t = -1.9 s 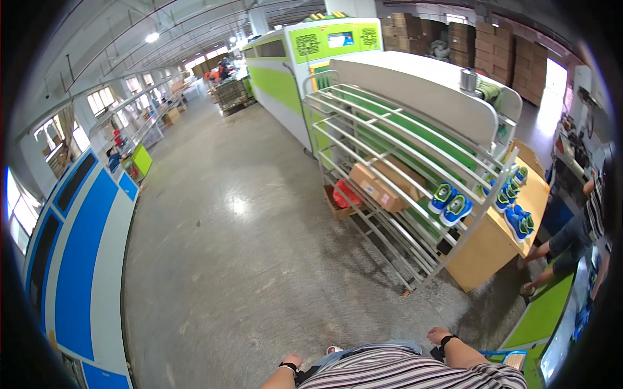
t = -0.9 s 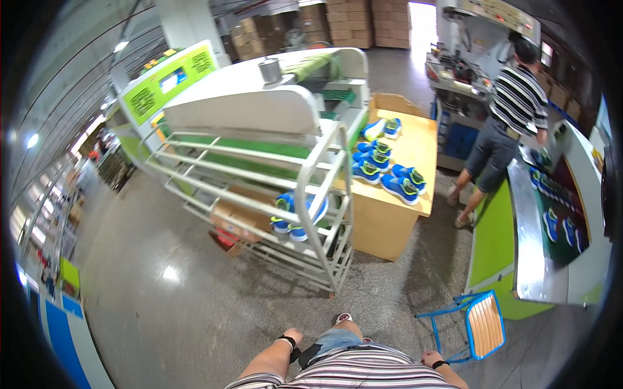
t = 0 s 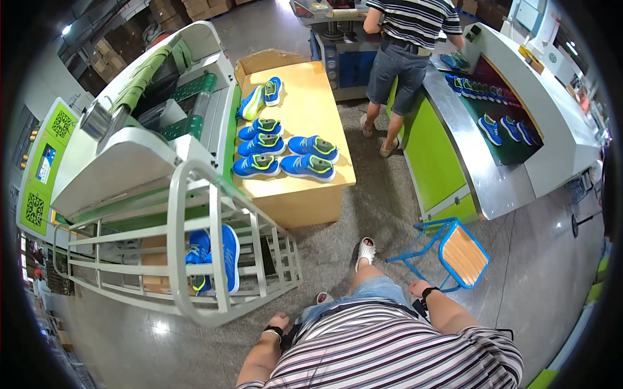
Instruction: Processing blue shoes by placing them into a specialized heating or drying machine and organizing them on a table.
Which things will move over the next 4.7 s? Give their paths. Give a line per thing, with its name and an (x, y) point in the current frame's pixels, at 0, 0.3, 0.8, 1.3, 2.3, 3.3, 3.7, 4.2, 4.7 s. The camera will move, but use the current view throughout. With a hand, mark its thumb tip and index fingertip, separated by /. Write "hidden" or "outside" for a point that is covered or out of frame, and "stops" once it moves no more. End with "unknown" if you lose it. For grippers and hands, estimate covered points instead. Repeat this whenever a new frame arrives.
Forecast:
blue sneaker with lime trim: (313, 148) (313, 148) (313, 148) (321, 143) (304, 79) (198, 65) stops
blue sneaker with lime trim: (274, 91) (274, 91) (274, 91) (274, 91) (269, 74) (173, 105) stops
blue sneaker with lime trim: (251, 102) (251, 102) (251, 102) (251, 102) (251, 102) (251, 102) (251, 102) (251, 102) (252, 115)
blue sneaker with lime trim: hidden hidden (283, 112) (283, 112) (283, 112) (283, 112) (315, 130) (319, 149) (319, 149)
blue sneaker with lime trim: hidden hidden hidden hidden hidden (276, 101) (276, 101) (299, 105) (307, 90)
blue sneaker with lime trim: (308, 167) (308, 167) (308, 167) (313, 164) (305, 116) stops
left hand: (287, 315)/(285, 314) (299, 287)/(294, 284) (307, 178)/(291, 169) (305, 170)/(300, 168) (278, 85)/(262, 88) (286, 118)/(267, 119) (316, 143)/(315, 121) (329, 138)/(309, 148) (246, 126)/(238, 140)
right hand: (407, 290)/(409, 291) (410, 243)/(410, 243) (362, 161)/(361, 157) (333, 155)/(329, 146) (318, 91)/(317, 84) (330, 125)/(323, 127) (300, 97)/(292, 86) (306, 91)/(297, 88) (316, 107)/(312, 87)

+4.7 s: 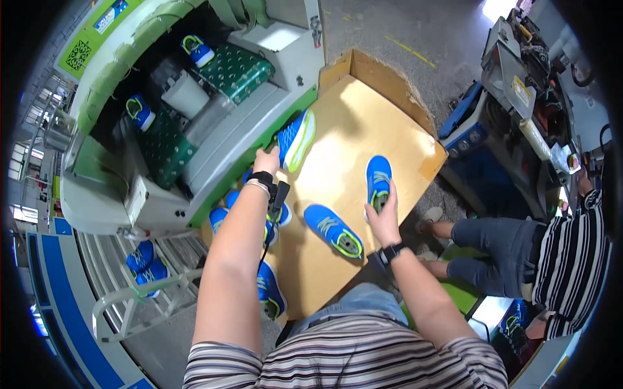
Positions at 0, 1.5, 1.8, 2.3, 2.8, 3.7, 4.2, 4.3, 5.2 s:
blue sneaker with lime trim: (295, 141) (138, 113) stops
blue sneaker with lime trim: (333, 230) (328, 220) (333, 226) (388, 205) (395, 202) (329, 227) (345, 234) (347, 235) (338, 252)
blue sneaker with lime trim: (379, 182) (194, 50) stops
blue sneaker with lime trim: hidden hidden (300, 127) (324, 132) (359, 134) (291, 266) (289, 272) (290, 270) (294, 274)
blue sneaker with lime trim: hidden hidden hidden hidden hidden hidden (448, 114) (448, 114) (308, 147)
left hand: (280, 147)/(265, 149) (255, 238)/(247, 220) (279, 227)/(271, 209) (322, 143)/(298, 141) (368, 160)/(347, 132) (308, 280)/(291, 266) (313, 280)/(306, 268) (309, 279)/(303, 268) (312, 157)/(296, 150)
right hand: (370, 206)/(393, 179) (321, 237)/(312, 210) (342, 252)/(340, 224) (388, 226)/(405, 202) (389, 224)/(405, 199) (329, 260)/(326, 233) (349, 265)/(346, 240) (354, 265)/(351, 239) (348, 273)/(347, 241)

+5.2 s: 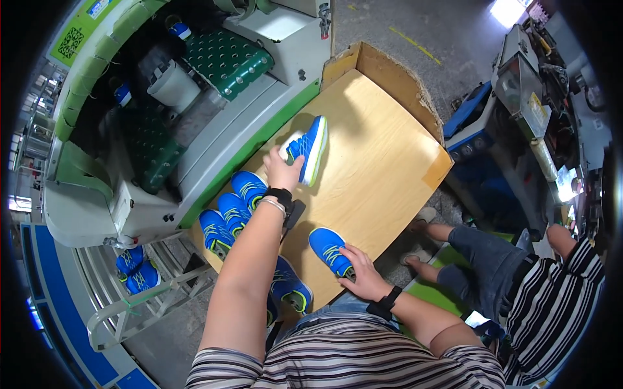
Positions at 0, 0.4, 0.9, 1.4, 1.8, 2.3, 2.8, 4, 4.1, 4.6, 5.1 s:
blue sneaker with lime trim: (332, 253) (339, 259) (336, 250) (340, 257) (335, 251) (337, 254) hidden (180, 43) stops
blue sneaker with lime trim: (308, 149) (346, 150) (219, 219) (215, 244) (218, 235) stops
blue sneaker with lime trim: hidden hidden hidden hidden hidden hidden (275, 156) (134, 113) (138, 110) (120, 120) (120, 120)
left hand: (311, 157)/(294, 148) (355, 173)/(330, 145) (252, 229)/(218, 215) (258, 248)/(219, 240) (305, 276)/(302, 266) (307, 276)/(304, 266) (289, 185)/(260, 163) (156, 117)/(128, 123) (159, 111)/(131, 118) (311, 281)/(309, 263) (306, 280)/(303, 266)
right hand: (343, 281)/(344, 249) (344, 280)/(345, 249) (347, 269)/(349, 239) (350, 268)/(354, 239) (342, 268)/(345, 238) (343, 272)/(346, 242) unknown

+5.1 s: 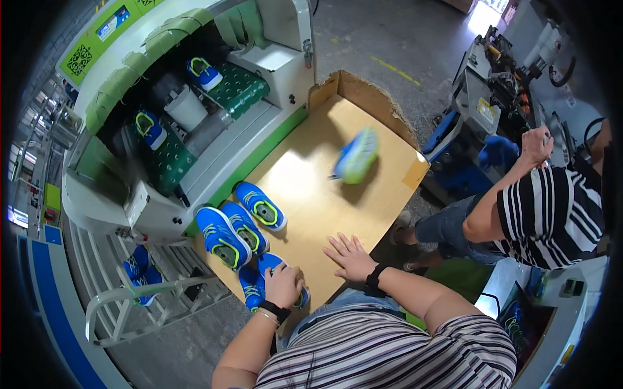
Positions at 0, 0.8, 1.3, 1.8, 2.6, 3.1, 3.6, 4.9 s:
blue sneaker with lime trim: (223, 237) (223, 237) (223, 237) (223, 237) (223, 237) (223, 237) (223, 237) (148, 161)
blue sneaker with lime trim: (355, 157) (286, 175) (281, 189) (156, 137) (144, 119) stops
blue sneaker with lime trim: (260, 205) (260, 205) (242, 193) (271, 181) (208, 68) stops
blue sneaker with lime trim: hidden hidden hidden hidden hidden (488, 210) (488, 210) (214, 218)
left hand: (301, 283)/(298, 269) (273, 168)/(257, 169) (278, 198)/(259, 177) (174, 140)/(145, 136) (287, 288)/(284, 276) (292, 284)/(287, 271) (296, 285)/(290, 274) (155, 168)/(129, 163)
right hand: (336, 275)/(325, 250) (335, 277)/(322, 251) (276, 234)/(288, 205) (278, 188)/(287, 166) (323, 267)/(310, 245) (325, 273)/(314, 248) (321, 234)/(320, 206) (243, 219)/(246, 191)

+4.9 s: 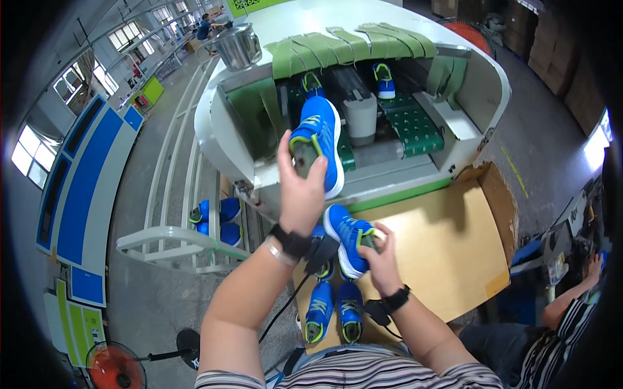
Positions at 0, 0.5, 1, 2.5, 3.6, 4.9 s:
blue sneaker with lime trim: (318, 312) (318, 312) (318, 312) (318, 312) (330, 325) (350, 334)
blue sneaker with lime trim: (316, 146) (317, 114) stops
blue sneaker with lime trim: (349, 238) (394, 101) (394, 89) stops
blue sneaker with lime trim: hidden hidden (556, 278) (397, 267) (371, 301) (377, 306)
left hand: (323, 159)/(291, 133) (361, 187)/(344, 157) (351, 329)/(347, 301) (354, 328)/(352, 301) (322, 299)/(305, 277) (391, 209)/(371, 195)
right hand: (360, 249)/(374, 225) (402, 111)/(412, 94) (385, 320)/(387, 299) (398, 283)/(415, 264) (362, 320)/(377, 297) (372, 324)/(385, 300)

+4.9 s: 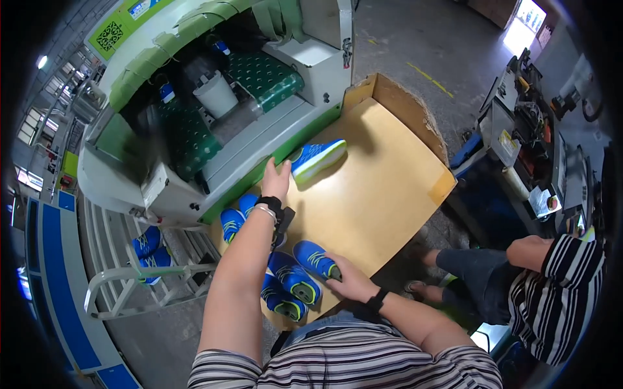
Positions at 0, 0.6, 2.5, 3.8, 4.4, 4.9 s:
blue sneaker with lime trim: (317, 261) (371, 225) hidden hidden hidden hidden
blue sneaker with lime trim: (317, 160) (343, 177) hidden hidden hidden hidden
blue sneaker with lime trim: (154, 265) (154, 265) (129, 296) (84, 264) (73, 273) hidden
blue sneaker with lime trim: (146, 242) (146, 242) (154, 271) (81, 242) (74, 261) hidden
left hand: (289, 162)/(269, 158) (340, 194)/(326, 184) (123, 302)/(131, 300) (75, 264)/(80, 267) (101, 256)/(103, 256) (118, 249)/(119, 245)
right hand: (325, 280)/(325, 251) (367, 248)/(379, 223) (152, 270)/(168, 262) (73, 243)/(75, 237) (107, 244)/(109, 242) (160, 293)/(167, 293)

